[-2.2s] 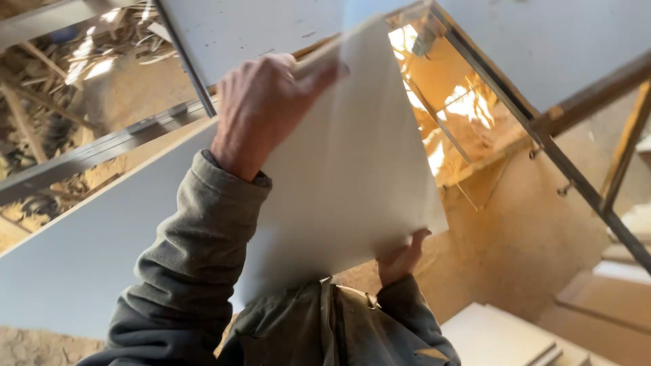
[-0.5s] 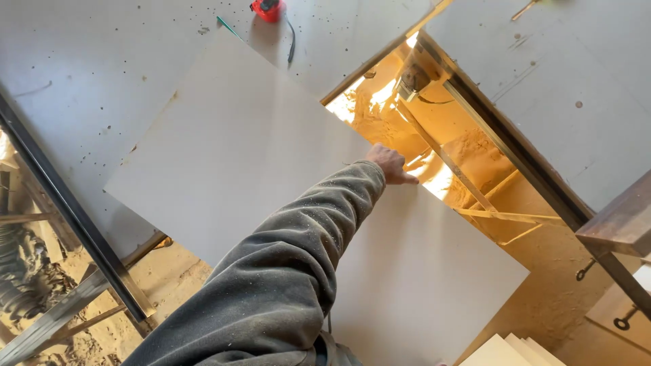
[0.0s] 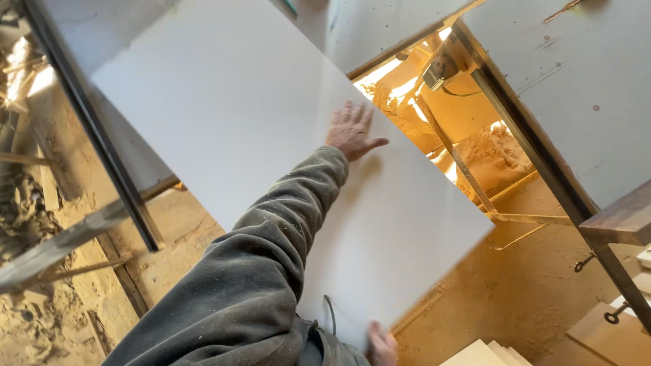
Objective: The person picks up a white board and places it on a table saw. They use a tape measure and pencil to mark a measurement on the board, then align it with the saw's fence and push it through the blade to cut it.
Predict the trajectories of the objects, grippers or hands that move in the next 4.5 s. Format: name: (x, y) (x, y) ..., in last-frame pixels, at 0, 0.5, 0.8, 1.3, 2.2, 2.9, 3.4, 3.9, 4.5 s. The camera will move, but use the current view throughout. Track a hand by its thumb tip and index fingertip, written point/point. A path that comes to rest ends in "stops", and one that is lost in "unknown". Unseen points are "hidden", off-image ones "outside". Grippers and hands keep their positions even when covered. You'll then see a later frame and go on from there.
large white board: (280, 163) (229, 129) (232, 124) (201, 106) (196, 113) (217, 113) (244, 92) (279, 41) outside
grey sliding saw table with black fence: (356, 25) (356, 25) (356, 25) (356, 25) (356, 25) (365, 48) (395, 31) (420, 21) (275, 14)
left hand: (387, 147)/(368, 110) (253, 209)/(225, 182) (234, 246)/(200, 240) (191, 241)/(195, 246) (175, 242)/(144, 247) (190, 238)/(166, 243) (229, 216)/(197, 233) (276, 182)/(271, 205) (331, 130)/(344, 106)
right hand: (360, 314)/(359, 334) (310, 218)/(313, 218) (351, 166)/(367, 145) (316, 138)/(321, 117) (342, 108)/(341, 117) (451, 85)/(457, 96) (437, 92)/(428, 101) (331, 174)/(321, 171) (366, 134)/(362, 139)

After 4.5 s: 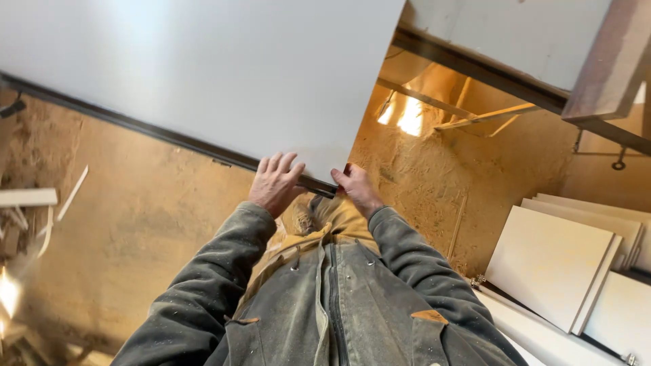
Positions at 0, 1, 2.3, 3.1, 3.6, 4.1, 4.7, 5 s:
large white board: (203, 66) outside outside outside outside outside outside outside
grey sliding saw table with black fence: (173, 139) (184, 53) (182, 24) (167, 2) outside outside outside outside
left hand: (305, 194)/(299, 166) (315, 117)/(316, 93) (324, 90)/(327, 70) (325, 80)/(328, 69) (330, 87)/(332, 72) (322, 79)/(327, 67) (340, 51)/(339, 37) (348, 26)/(346, 18)
right hand: (333, 169)/(331, 171) (357, 107)/(352, 112) (371, 85)/(364, 89) (375, 82)/(370, 83) (379, 91)/(375, 94) (348, 73)/(354, 52) (352, 73)/(357, 41) (353, 55)/(361, 21)

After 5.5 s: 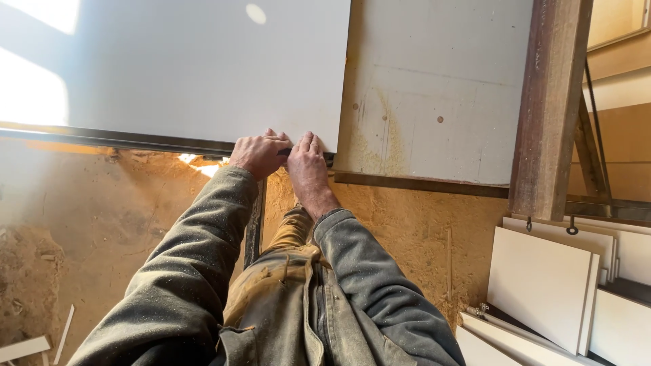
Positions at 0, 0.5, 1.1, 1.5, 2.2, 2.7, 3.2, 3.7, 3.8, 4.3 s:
large white board: (173, 61) (195, 45) (207, 28) (216, 20) outside outside outside (166, 71) (170, 97) (148, 236)
grey sliding saw table with black fence: (142, 142) (157, 101) (171, 70) (179, 45) (188, 18) (190, 7) (164, 42) (143, 163) outside (111, 300)
left hand: (290, 156)/(291, 143) (293, 123)/(291, 111) (296, 95)/(293, 84) (299, 69)/(296, 63) (302, 45)/(298, 37) (304, 31)/(297, 33) (301, 73)/(296, 67) (297, 175)/(291, 167) (301, 201)/(293, 193) (318, 272)/(306, 277)
right hand: (303, 165)/(304, 136) (307, 131)/(308, 104) (308, 107)/(310, 77) (311, 81)/(313, 56) (313, 58)/(315, 31) (316, 52)/(318, 21) (309, 88)/(310, 69) (305, 181)/(307, 172) (307, 200)/(308, 195) (297, 236)/(300, 235)

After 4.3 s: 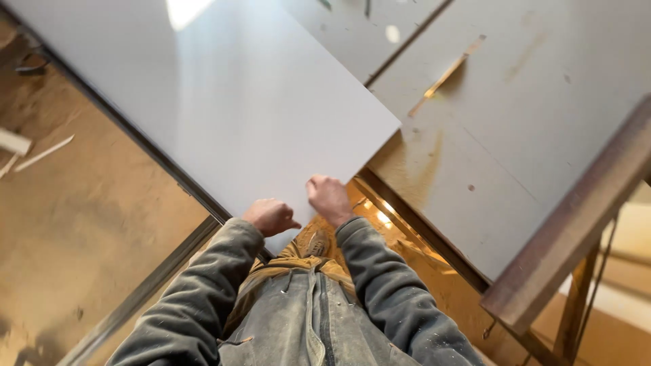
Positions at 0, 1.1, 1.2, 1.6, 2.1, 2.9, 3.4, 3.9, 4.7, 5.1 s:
large white board: (209, 91) (106, 201) (105, 218) (66, 268) outside outside outside (44, 332) (67, 323) (73, 318)
left hand: (299, 227)/(285, 226) (205, 273)/(199, 278) (199, 281)/(195, 285) (192, 336)/(187, 338) outside outside (168, 359)/(202, 345) (139, 278)/(168, 274) (30, 240)/(34, 245) (25, 221)/(13, 223)
right hand: (307, 184)/(308, 188) (254, 197)/(278, 208) (249, 200)/(271, 213) (239, 229)/(248, 239) outside outside (116, 203)/(125, 196) (90, 127)/(93, 103) (118, 125)/(160, 129) (207, 169)/(240, 181)

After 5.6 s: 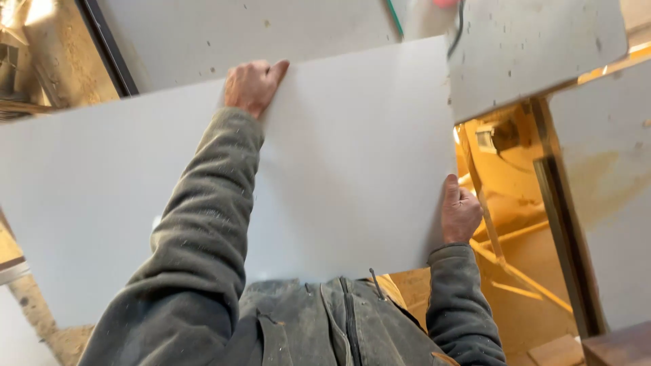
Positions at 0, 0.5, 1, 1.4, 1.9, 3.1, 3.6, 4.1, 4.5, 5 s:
large white board: (239, 178) (302, 190) (345, 167) (346, 160) (301, 147) (277, 134) (277, 111) (243, 78) (231, 85) (233, 87)
left hand: (287, 63)/(273, 81) (435, 132)/(404, 136) (485, 179)/(454, 169) (478, 190)/(453, 177) (440, 184)/(420, 160) (256, 193)/(228, 164) (253, 213)/(224, 195) (212, 202)/(188, 187) (205, 201)/(182, 183) (277, 167)/(246, 149)
right hand: (449, 178)/(450, 202) (474, 292)/(455, 302) (440, 340)/(415, 343) (423, 352)/(398, 348) (358, 307)/(339, 308) (352, 158)/(375, 124) (338, 146)/(357, 106) (322, 115)/(341, 74) (305, 102)/(323, 61) (388, 31)/(397, 3)

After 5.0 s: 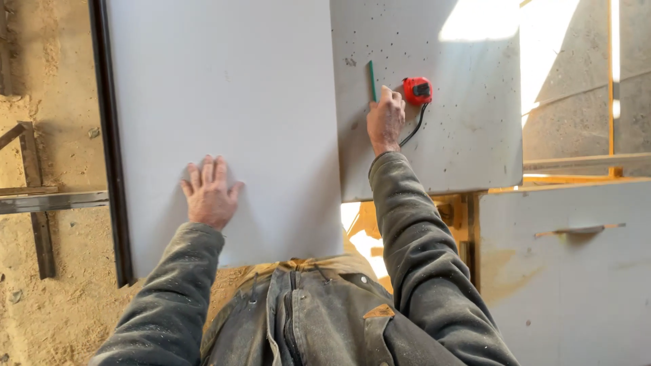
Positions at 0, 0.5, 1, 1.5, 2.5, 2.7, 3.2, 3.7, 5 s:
large white board: (224, 97) (228, 82) (224, 68) (228, 83) stops
red tape measure: (417, 90) (417, 90) (423, 90) (318, 139) (266, 198) (271, 228) (271, 269) (285, 325) (319, 193)
green pencil: (373, 81) (377, 87) (433, 62) (324, 104) (267, 121) stops
left hand: (241, 183)/(217, 157) (335, 177)/(313, 140) (338, 176)/(315, 138) (315, 133)/(314, 126) (251, 182)/(269, 179) (263, 203)/(277, 205) (268, 240)/(278, 233) (230, 116)/(238, 120) (315, 133)/(320, 139)
right hand: (372, 104)/(384, 87) (377, 102)/(386, 94) (410, 91)/(423, 76) (314, 147)/(321, 118) (253, 197)/(272, 178) (257, 230)/(277, 207) (259, 275)/(278, 240) (274, 316)/(289, 298) (309, 184)/(325, 181)

